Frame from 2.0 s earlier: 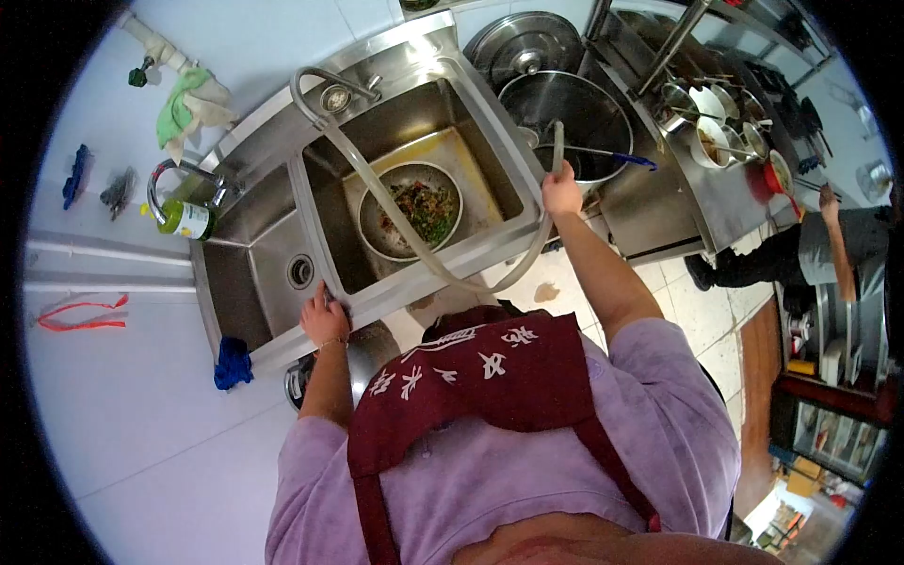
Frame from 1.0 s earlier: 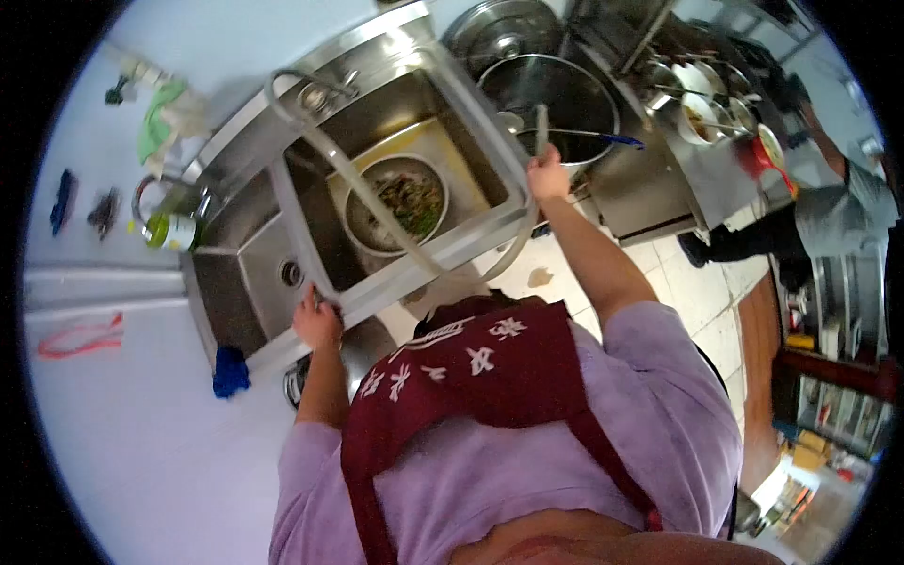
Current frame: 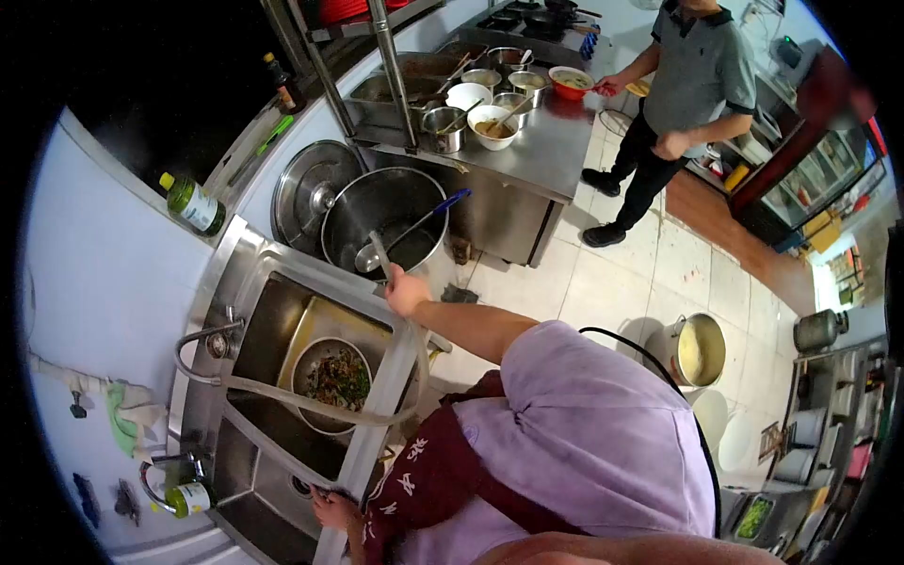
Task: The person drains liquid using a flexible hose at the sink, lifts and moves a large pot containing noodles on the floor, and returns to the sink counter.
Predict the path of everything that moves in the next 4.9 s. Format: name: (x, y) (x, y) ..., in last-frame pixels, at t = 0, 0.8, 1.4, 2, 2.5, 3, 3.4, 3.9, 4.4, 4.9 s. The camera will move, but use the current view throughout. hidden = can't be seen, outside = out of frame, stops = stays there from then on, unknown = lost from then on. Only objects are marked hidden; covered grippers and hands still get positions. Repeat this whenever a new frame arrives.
translucent flexible hose: (357, 418) (355, 417) (361, 420) (373, 420) stops

